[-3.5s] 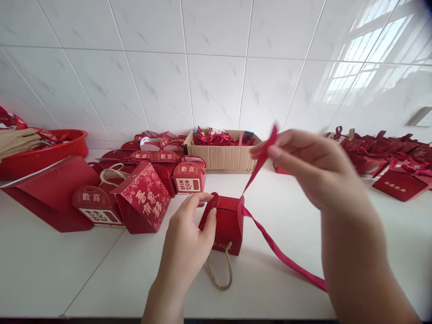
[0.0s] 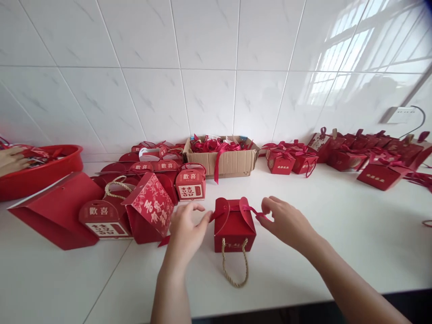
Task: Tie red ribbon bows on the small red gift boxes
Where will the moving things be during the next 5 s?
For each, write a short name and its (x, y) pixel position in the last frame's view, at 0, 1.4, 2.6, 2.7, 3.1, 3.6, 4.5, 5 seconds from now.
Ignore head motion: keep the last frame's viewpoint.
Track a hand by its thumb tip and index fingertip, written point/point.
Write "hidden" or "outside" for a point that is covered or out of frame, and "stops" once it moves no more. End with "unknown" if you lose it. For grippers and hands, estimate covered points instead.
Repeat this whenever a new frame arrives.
red satin ribbon: (246, 208) (254, 185) (251, 181) (251, 183) (252, 185) (255, 183) (250, 151) (248, 152)
left hand: (209, 212)/(205, 217) (197, 120)/(199, 125) (197, 105)/(205, 110) (204, 109)/(209, 116) (215, 130)/(213, 124) (215, 120)/(203, 115) (253, 140)/(233, 135) (245, 165)/(251, 145)
right hand: (264, 217)/(267, 220) (267, 143)/(268, 153) (295, 114)/(282, 126) (289, 119)/(281, 126) (281, 124)/(276, 124) (283, 121)/(282, 114) (254, 138)/(244, 147) (255, 135)/(244, 140)

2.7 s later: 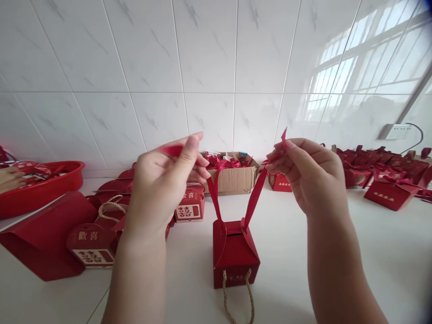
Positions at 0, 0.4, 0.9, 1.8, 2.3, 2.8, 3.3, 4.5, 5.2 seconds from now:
red satin ribbon: (248, 212) (250, 215) (253, 213) (246, 177) (245, 177) (233, 185) (240, 172) (234, 223) (239, 227)
left hand: (200, 138)/(206, 142) (211, 156)/(210, 150) (211, 147)/(199, 142) (250, 166)/(230, 159) (243, 190)/(249, 169) (233, 172)/(231, 161) (229, 170)/(224, 151) (226, 225)/(218, 222) (230, 228)/(209, 234)
right hand: (286, 144)/(278, 150) (277, 148)/(273, 149) (279, 146)/(278, 138) (251, 165)/(241, 174) (252, 160)/(241, 165) (247, 184)/(235, 193) (259, 168)/(250, 173) (244, 218)/(253, 223) (250, 223)/(267, 231)

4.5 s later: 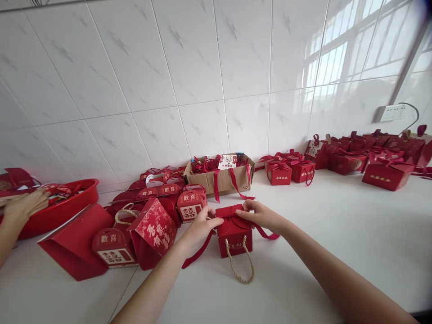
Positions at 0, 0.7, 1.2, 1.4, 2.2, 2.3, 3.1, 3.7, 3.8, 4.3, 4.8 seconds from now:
small red gift box with rope handles: (234, 231) (234, 231) (234, 231) (234, 231) (238, 235) (236, 235) (237, 242) (234, 245) stops
red satin ribbon: (230, 217) (234, 220) (240, 213) (244, 211) (235, 215) (235, 215) (233, 217) (233, 218) (233, 218) (235, 218) (235, 216)
left hand: (223, 220)/(216, 218) (226, 221)/(209, 229) (227, 222)/(218, 215) (239, 211)/(235, 203) (228, 216)/(223, 224) (226, 216)/(222, 226) (227, 201)/(229, 203) (233, 223)/(230, 222) (232, 222)/(229, 221) (232, 220)/(231, 222) (236, 224)/(235, 222)
right hand: (238, 211)/(248, 215) (243, 215)/(259, 221) (254, 207)/(255, 217) (249, 210)/(244, 213) (238, 213)/(236, 220) (238, 213)/(237, 221) (232, 218)/(239, 233) (236, 216)/(236, 216) (235, 220)/(233, 219) (235, 221)/(235, 233) (235, 217)/(230, 226)

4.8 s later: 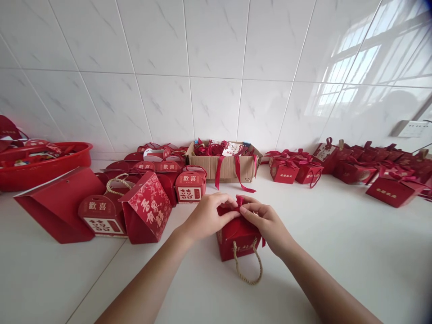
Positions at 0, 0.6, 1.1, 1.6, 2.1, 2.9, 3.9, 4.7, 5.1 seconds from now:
small red gift box with rope handles: (238, 235) (242, 245) stops
red satin ribbon: (240, 204) (240, 223) (242, 224) (241, 222) (241, 222) (241, 234) stops
left hand: (240, 213)/(238, 210) (237, 217)/(241, 218) (236, 218)/(240, 219) (234, 218)/(237, 219) (231, 220)/(237, 220) (229, 215)/(235, 210) (231, 220)/(230, 218) (240, 215)/(229, 220) (239, 218)/(227, 222)
right hand: (241, 205)/(233, 214) (250, 217)/(246, 215) (258, 211)/(272, 235) (257, 224)/(253, 204) (251, 214)/(247, 205) (256, 229)/(232, 235) (255, 228)/(234, 237) stops

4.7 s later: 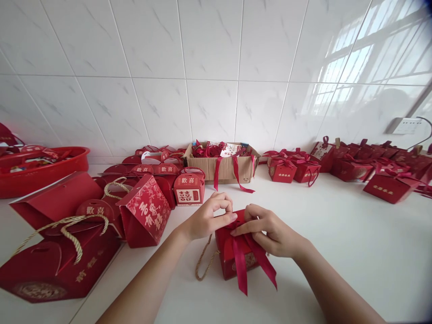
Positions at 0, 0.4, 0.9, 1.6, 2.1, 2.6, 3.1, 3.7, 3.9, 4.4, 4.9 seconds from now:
small red gift box with rope handles: (240, 247) (240, 248) (241, 247) (242, 247) (240, 245) (239, 246) (243, 251) (248, 258) (247, 256) (249, 251) (250, 248)
red satin ribbon: (240, 233) (242, 234) (242, 226) (241, 224) (238, 223) (238, 223) (241, 225) (244, 226) (244, 225) (245, 224) (249, 224)
left hand: (238, 215)/(227, 222) (237, 218)/(225, 223) (242, 214)/(225, 219) (246, 220)/(234, 220) (245, 223)/(230, 220) (245, 221)/(235, 216) (239, 209)/(227, 217) (243, 213)/(225, 221) (246, 214)/(226, 220) (249, 218)/(227, 217) (249, 218)/(226, 217)
right hand: (254, 230)/(233, 239) (255, 229)/(236, 238) (250, 215)/(247, 214) (246, 212)/(250, 219) (248, 205)/(255, 213) (249, 213)/(259, 220) (253, 213)/(261, 221) (256, 214)/(264, 222) (257, 213)/(265, 221) (260, 212)/(267, 219) (260, 212)/(267, 218)

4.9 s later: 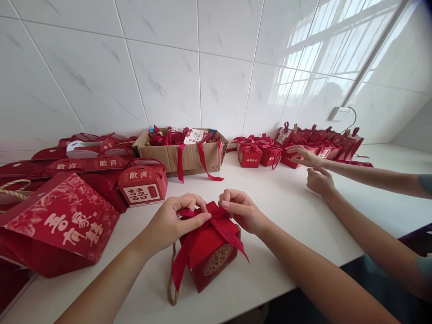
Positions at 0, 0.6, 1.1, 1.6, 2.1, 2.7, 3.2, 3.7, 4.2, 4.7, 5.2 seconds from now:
small red gift box with rope handles: (210, 248) (208, 245) (213, 210) (293, 163) stops
red satin ribbon: (209, 221) (206, 217) (209, 189) (296, 151) stops
left hand: (210, 214)/(183, 217) (206, 211)/(181, 214) (168, 181)/(186, 185) (201, 215)/(197, 200) (201, 215)/(198, 201) (202, 217)/(198, 202) (202, 215)/(198, 202) (202, 215)/(199, 202) (202, 215)/(198, 202) (202, 217)/(198, 202) (203, 219)/(199, 204)
right hand: (222, 204)/(230, 209) (221, 199)/(228, 203) (223, 221)/(213, 186) (235, 193)/(235, 185) stops

